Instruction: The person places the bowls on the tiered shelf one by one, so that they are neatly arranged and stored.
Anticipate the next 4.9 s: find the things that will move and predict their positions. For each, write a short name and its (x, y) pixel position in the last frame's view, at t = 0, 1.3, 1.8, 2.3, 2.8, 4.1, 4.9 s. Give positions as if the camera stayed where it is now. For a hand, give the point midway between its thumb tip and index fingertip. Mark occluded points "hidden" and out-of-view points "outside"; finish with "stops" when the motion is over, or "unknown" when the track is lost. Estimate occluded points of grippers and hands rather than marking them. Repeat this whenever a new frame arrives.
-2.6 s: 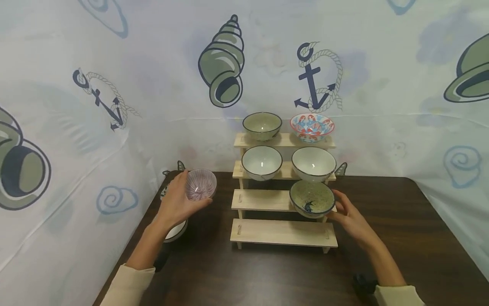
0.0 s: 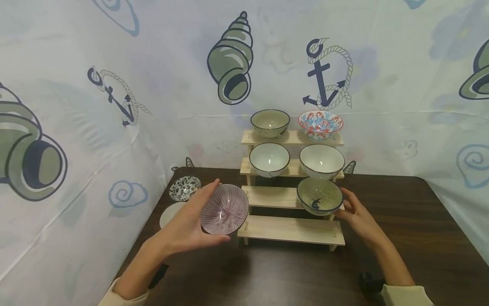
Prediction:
purple striped bowl: (225, 210) (254, 217) (261, 213) (264, 208) (263, 205) (264, 199) (268, 195)
left hand: (219, 208) (248, 215) (254, 211) (257, 206) (257, 202) (257, 197) (263, 195)

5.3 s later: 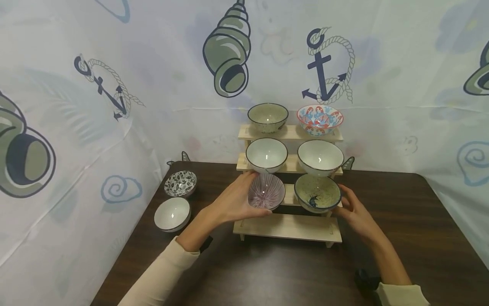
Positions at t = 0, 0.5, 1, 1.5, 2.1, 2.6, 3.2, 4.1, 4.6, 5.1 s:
left hand: (260, 192) (261, 190) (261, 189) (257, 189) (245, 190) (240, 194) (227, 201) (205, 203) (182, 195) (167, 198)

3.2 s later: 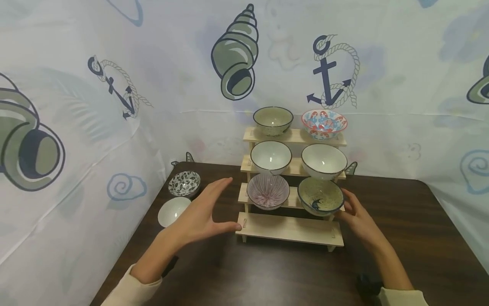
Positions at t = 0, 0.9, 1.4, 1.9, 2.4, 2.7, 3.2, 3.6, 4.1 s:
left hand: (231, 201) (210, 202) (187, 194) (172, 197) (170, 203) (174, 205) (175, 208) (173, 207) (171, 205)

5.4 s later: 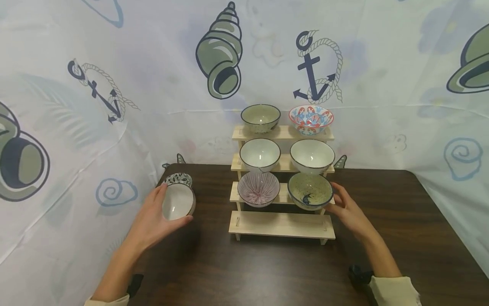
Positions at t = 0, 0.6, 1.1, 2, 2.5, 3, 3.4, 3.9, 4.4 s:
white bowl with brown rim: (176, 202) (186, 204) (194, 205) (208, 209) (217, 214) (225, 220) (231, 225) (240, 231) (254, 236)
left hand: (173, 198) (184, 200) (193, 201) (206, 206) (216, 212) (226, 218) (231, 223) (240, 230) (252, 235)

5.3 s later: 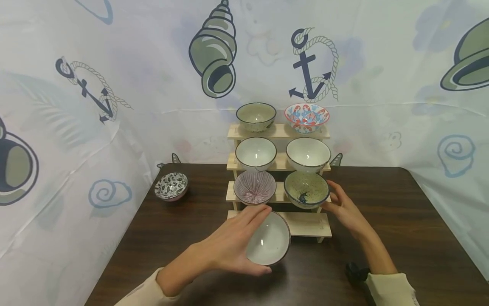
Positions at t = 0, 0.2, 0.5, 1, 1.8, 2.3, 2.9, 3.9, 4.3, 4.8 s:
white bowl with brown rim: (267, 239) (270, 238) (276, 235) (284, 236) (294, 237) (299, 235) (302, 230) (305, 227) stops
left hand: (265, 238) (268, 237) (274, 235) (281, 236) (292, 238) (295, 236) (297, 233) (301, 233) (300, 234) (292, 234)

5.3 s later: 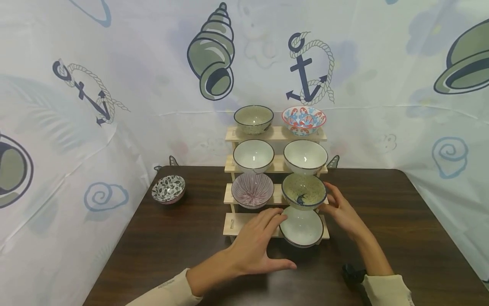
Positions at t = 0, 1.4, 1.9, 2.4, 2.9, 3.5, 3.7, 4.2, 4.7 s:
left hand: (285, 239) (253, 250) (233, 231) (207, 208) (190, 195) (173, 184) (171, 183) (166, 183) (165, 184)

